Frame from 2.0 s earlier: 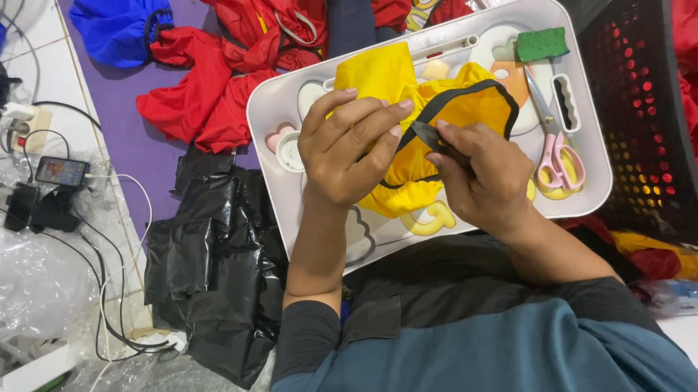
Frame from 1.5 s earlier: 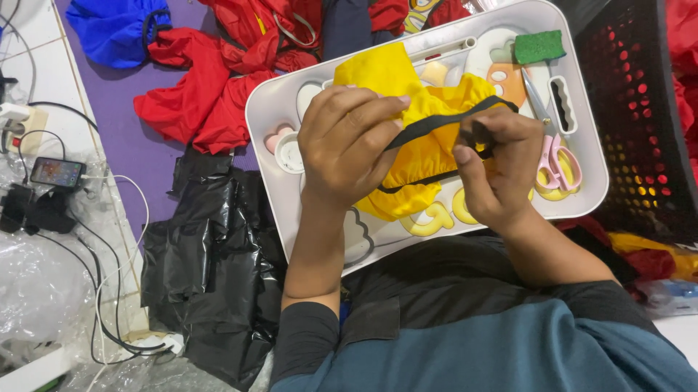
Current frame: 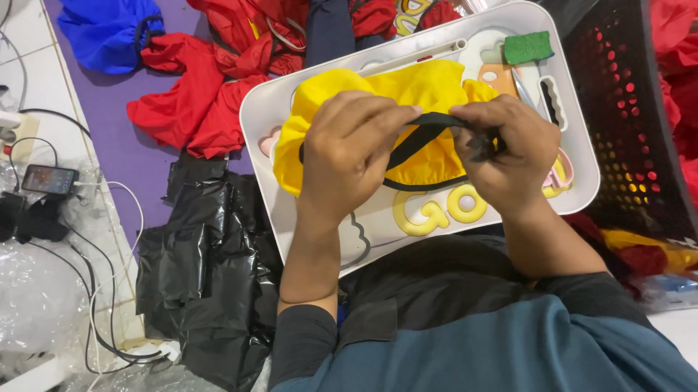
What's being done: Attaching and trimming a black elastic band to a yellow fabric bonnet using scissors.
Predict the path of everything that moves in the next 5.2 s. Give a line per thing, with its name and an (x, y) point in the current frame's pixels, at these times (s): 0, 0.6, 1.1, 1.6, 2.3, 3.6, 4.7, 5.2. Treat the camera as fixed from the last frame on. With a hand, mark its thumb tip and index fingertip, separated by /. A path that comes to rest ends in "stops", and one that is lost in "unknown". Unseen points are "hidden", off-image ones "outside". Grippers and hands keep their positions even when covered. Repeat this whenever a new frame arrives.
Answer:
yellow fabric bonnet with black elastic trim: (404, 125) (409, 143) (410, 147) (407, 151) (405, 158) (396, 166) stops
small black thread snips: (483, 144) (476, 107) (435, 124) (445, 123) (433, 136) (438, 139) (438, 136) (460, 131)
left hand: (398, 122)/(414, 113) (402, 121)/(404, 118) (386, 108)/(403, 117) (375, 104)/(395, 121) (398, 133)/(399, 124) (397, 135)/(400, 119) (387, 123)/(391, 113) (386, 122)/(390, 112)
right hand: (456, 120)/(457, 113) (450, 128)/(473, 96) (432, 135)/(437, 106) (451, 134)/(445, 108) (432, 143)/(430, 116) (437, 148)/(436, 121) (437, 148)/(434, 120) (452, 140)/(452, 110)

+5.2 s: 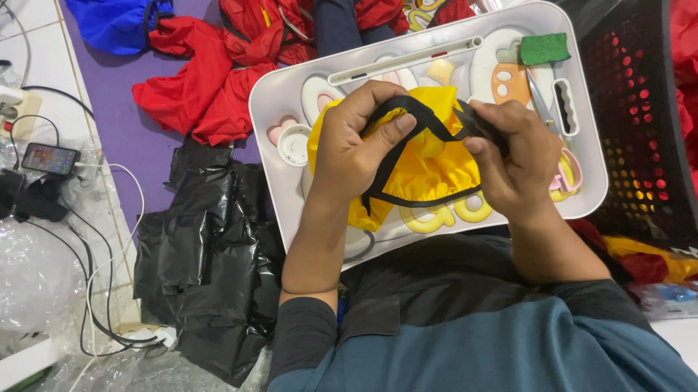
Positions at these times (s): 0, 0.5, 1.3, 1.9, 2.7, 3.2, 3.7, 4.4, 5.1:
yellow fabric bonnet with black elastic trim: (409, 158) (407, 162) (406, 162) (412, 158) (383, 79) (402, 107) (410, 106) (414, 105) (414, 96)
small black thread snips: (480, 125) (454, 131) (455, 130) (480, 136) (499, 96) (456, 108) (471, 120) (486, 108) (458, 138)
left hand: (408, 111)/(411, 102) (410, 114)/(414, 104) (412, 119)/(417, 108) (410, 111)/(424, 113) (336, 109)/(324, 120) (335, 95)/(337, 105) (351, 88)/(348, 104) (387, 106)/(352, 91) (394, 90)/(416, 88)
right hand: (471, 134)/(473, 104) (454, 138)/(454, 112) (452, 137)/(453, 110) (437, 132)/(459, 96) (477, 63)/(484, 62) (439, 85)/(449, 69) (475, 77)/(473, 76) (487, 89)/(491, 78) (439, 105)/(453, 104)

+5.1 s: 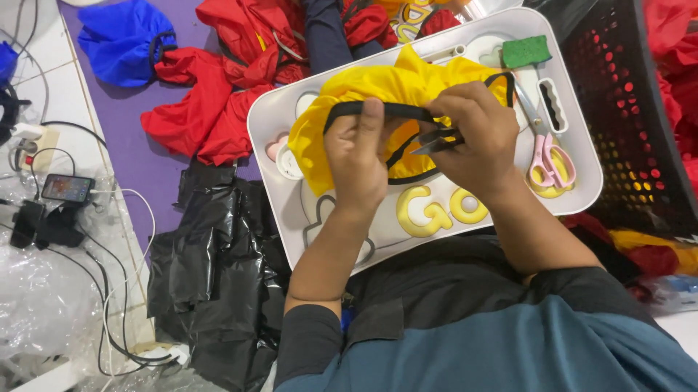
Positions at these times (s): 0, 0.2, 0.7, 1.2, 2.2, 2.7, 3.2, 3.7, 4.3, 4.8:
yellow fabric bonnet with black elastic trim: (393, 103) (387, 111) (361, 110) (373, 123) (322, 197) (358, 148) (408, 127) (383, 140) (364, 152) (429, 94)
small black thread snips: (438, 140) (445, 141) (438, 157) (438, 185) hidden hidden (496, 165) (488, 176) (458, 123) (527, 76)
left hand: (371, 100)/(393, 96) (337, 97)/(354, 104) (316, 114)/(314, 105) (350, 144)/(325, 112) (275, 209)/(253, 175) (351, 154)/(322, 110) (405, 130)/(419, 125) (417, 145)/(394, 120) (399, 146)/(374, 137) (387, 101)/(366, 94)
right hand: (419, 110)/(430, 109) (428, 105)/(437, 110) (415, 134)/(422, 134) (429, 141)/(433, 148) (395, 201)/(377, 173) (419, 190)/(409, 185) (476, 152)/(467, 161) (460, 165)/(433, 150) (427, 121)/(437, 142) (505, 49)/(487, 82)

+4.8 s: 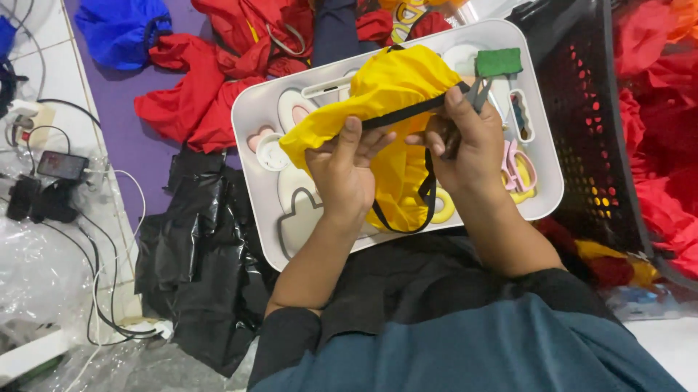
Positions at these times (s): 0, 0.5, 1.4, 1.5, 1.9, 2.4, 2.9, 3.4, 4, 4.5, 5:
yellow fabric bonnet with black elastic trim: (387, 114) (392, 124) (353, 144) (355, 146) (363, 151) (402, 140) (396, 153) (385, 158) (394, 146) (381, 151) (361, 126)
small black thread snips: (471, 107) (464, 136) (434, 204) (411, 186) (440, 169) (528, 150) (485, 160) (482, 156) (497, 140) (500, 135) (508, 152)
left hand: (350, 117)/(333, 107) (377, 140)/(370, 127) (337, 142)/(336, 136) (344, 151)/(334, 132) (349, 192)/(331, 192) (320, 130)/(309, 123) (389, 167)/(356, 159) (365, 199)/(364, 211) (326, 170)/(327, 176) (323, 153)/(326, 144) unknown
right hand: (453, 81)/(438, 109) (438, 131)/(435, 142) (398, 184)/(424, 182) (393, 173)/(401, 159) (433, 141)/(422, 141) (516, 102)/(512, 109) (473, 127)/(470, 132) (467, 138)/(464, 137) (472, 112)/(475, 113) (482, 109)/(475, 106) (483, 112)/(489, 117)

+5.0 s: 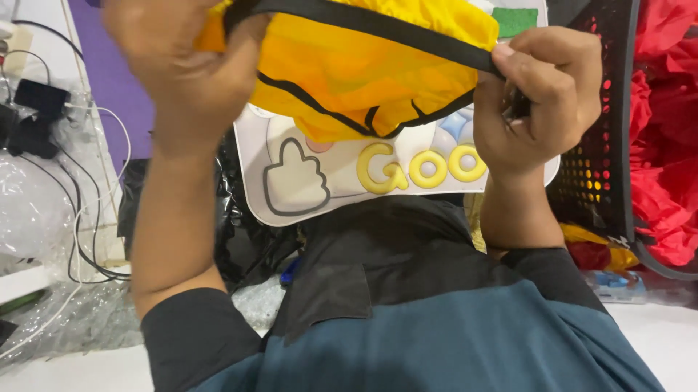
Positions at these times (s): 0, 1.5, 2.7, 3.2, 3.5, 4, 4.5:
yellow fabric bonnet with black elastic trim: (360, 60) (364, 102) (363, 97) (358, 94) (362, 101) (363, 100) (367, 94)
small black thread snips: (515, 101) (463, 120) (439, 144) (449, 147) (447, 118) (484, 99) (471, 107)
right hand: (495, 54)/(500, 59) (456, 88)/(456, 93) (429, 112)/(424, 113) (437, 135)/(411, 148) (432, 109)/(421, 125) (462, 86)/(458, 98) (435, 105)/(440, 98)

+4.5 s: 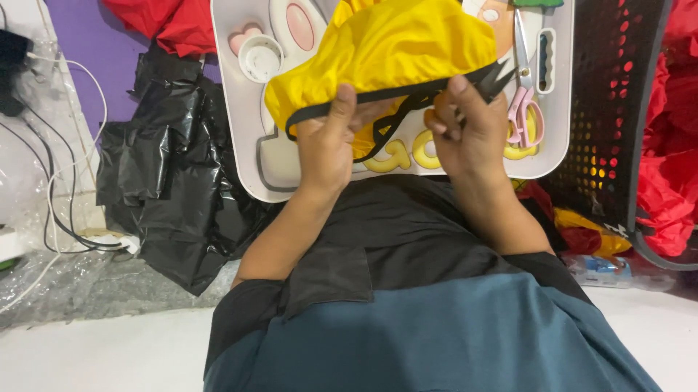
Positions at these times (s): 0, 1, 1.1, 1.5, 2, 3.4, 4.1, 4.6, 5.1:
yellow fabric bonnet with black elastic trim: (376, 63) (404, 54) (404, 55) (397, 57) (399, 58) (387, 59) (385, 64) (385, 63) (372, 63)
small black thread snips: (491, 85) (530, 75) (531, 75) (440, 123) (420, 116) (479, 89) (452, 124) (458, 118) (412, 118)
left hand: (349, 88)/(380, 94) (348, 87)/(378, 76) (352, 94)/(382, 86) (358, 94)/(386, 82) (371, 101)/(387, 86) (339, 83)/(361, 105) (332, 97)/(355, 119) (327, 101)/(343, 141) (335, 101)/(374, 85)
right hand: (452, 80)/(456, 73) (501, 59)/(493, 73) (497, 58)/(491, 72) (433, 135)/(424, 101) (404, 125)/(428, 98) (458, 70)/(458, 82) (455, 84)/(446, 86) (456, 83)/(450, 89) (410, 125)/(418, 90)

